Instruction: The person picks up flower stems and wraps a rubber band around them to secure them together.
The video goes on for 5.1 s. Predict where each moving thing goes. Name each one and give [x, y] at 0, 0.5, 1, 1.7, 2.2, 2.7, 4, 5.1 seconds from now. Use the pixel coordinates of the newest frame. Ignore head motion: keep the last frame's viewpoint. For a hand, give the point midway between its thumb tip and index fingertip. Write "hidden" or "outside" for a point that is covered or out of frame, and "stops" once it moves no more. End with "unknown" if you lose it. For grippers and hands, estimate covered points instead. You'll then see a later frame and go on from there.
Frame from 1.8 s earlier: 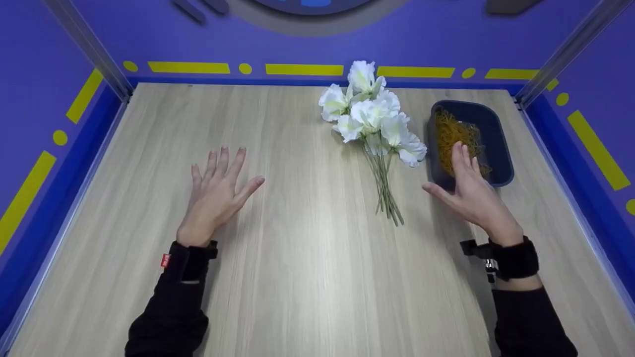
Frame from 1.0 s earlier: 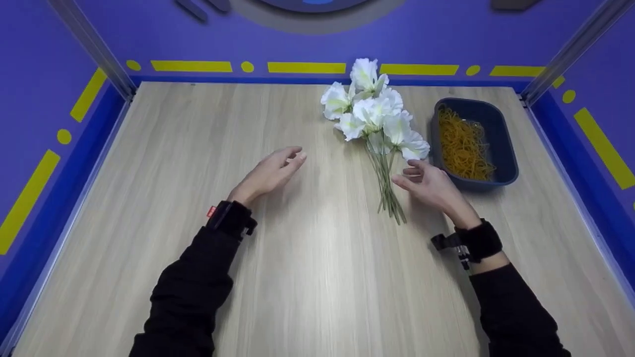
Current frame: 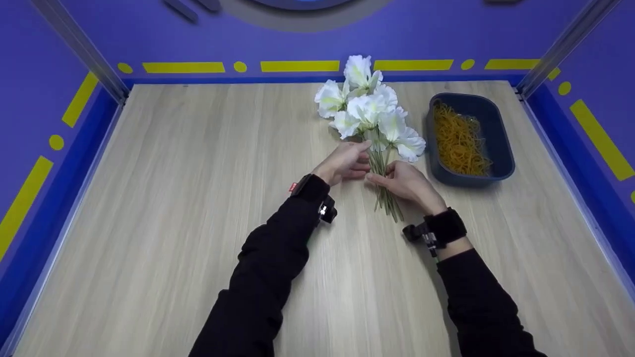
bunch of white flowers: [372, 126] [368, 129] [351, 131] [310, 135] [281, 139] [270, 139] [260, 137] [238, 139]
left hand: [371, 149] [384, 157] [373, 158] [346, 152] [315, 154] [302, 155] [291, 151] [271, 148]
right hand: [381, 181] [375, 191] [367, 194] [353, 185] [338, 201] [336, 208] [332, 213] [459, 157]

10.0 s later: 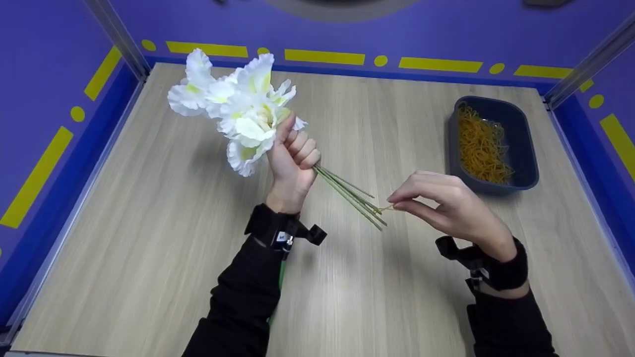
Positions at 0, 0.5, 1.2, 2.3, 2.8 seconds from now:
bunch of white flowers: [258, 125] [259, 125] [259, 125] [266, 125] [283, 129]
left hand: [292, 136] [291, 135] [290, 136] [300, 139] [313, 145]
right hand: [396, 210] [403, 209] [396, 199] [392, 201] [380, 201]

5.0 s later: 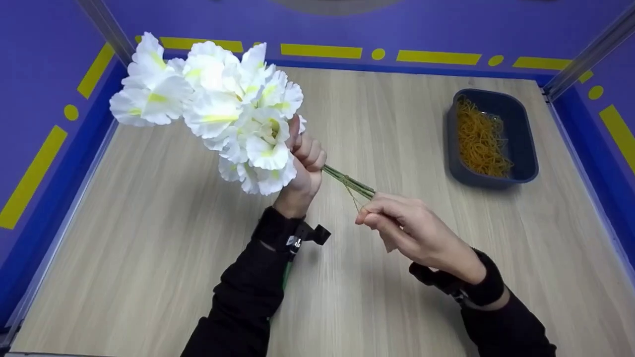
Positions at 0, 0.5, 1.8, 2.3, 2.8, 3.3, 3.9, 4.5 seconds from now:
bunch of white flowers: [255, 129] [256, 124] [263, 124] [263, 127] [243, 131] [225, 133] [292, 118] [288, 121]
yellow rubber band: [352, 193] [359, 193] [365, 195] [362, 198] [346, 190] [334, 189] [342, 204] [353, 209]
left hand: [296, 142] [294, 139] [300, 140] [302, 145] [280, 143] [268, 138] [319, 150] [315, 151]
right hand: [367, 226] [379, 208] [395, 200] [371, 188] [338, 222] [337, 233] [374, 199] [355, 197]

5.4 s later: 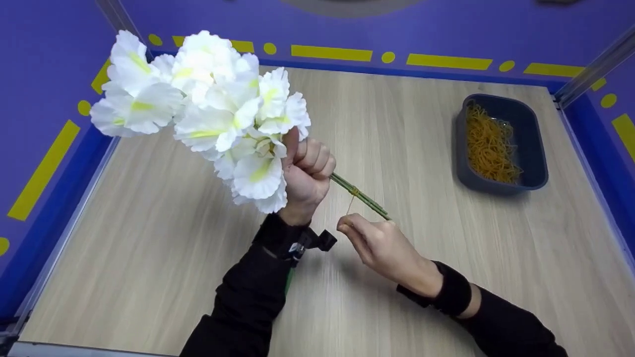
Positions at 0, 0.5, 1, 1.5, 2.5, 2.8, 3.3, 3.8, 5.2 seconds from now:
bunch of white flowers: [250, 139] [256, 129] [254, 124] [250, 122] [244, 122] [244, 120] [247, 119] [246, 119] [259, 120]
left hand: [298, 152] [305, 151] [295, 142] [291, 140] [282, 137] [283, 136] [287, 136] [287, 137] [293, 137]
right hand: [344, 232] [380, 207] [387, 207] [391, 213] stops

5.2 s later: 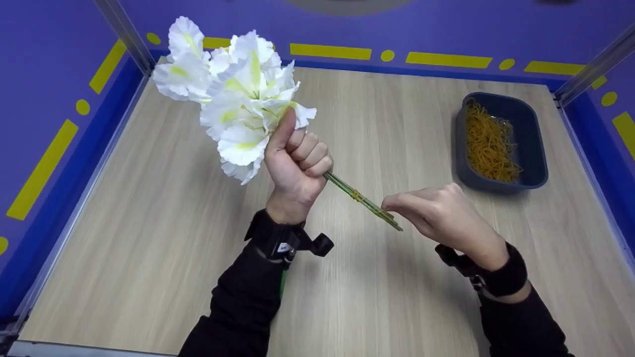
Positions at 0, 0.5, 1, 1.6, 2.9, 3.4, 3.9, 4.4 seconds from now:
bunch of white flowers: [257, 119] [289, 126] [290, 127] [283, 122] [287, 122] [288, 121] [317, 113] [350, 98]
yellow rubber band: [361, 198] [379, 211] [380, 208] [373, 207] [368, 205] [368, 204] [365, 213] [371, 192]
left hand: [292, 137] [321, 148] [323, 148] [317, 142] unknown
right hand: [391, 212] [384, 207] [383, 204] [380, 205] [374, 223] [372, 220] [369, 228] [371, 209]

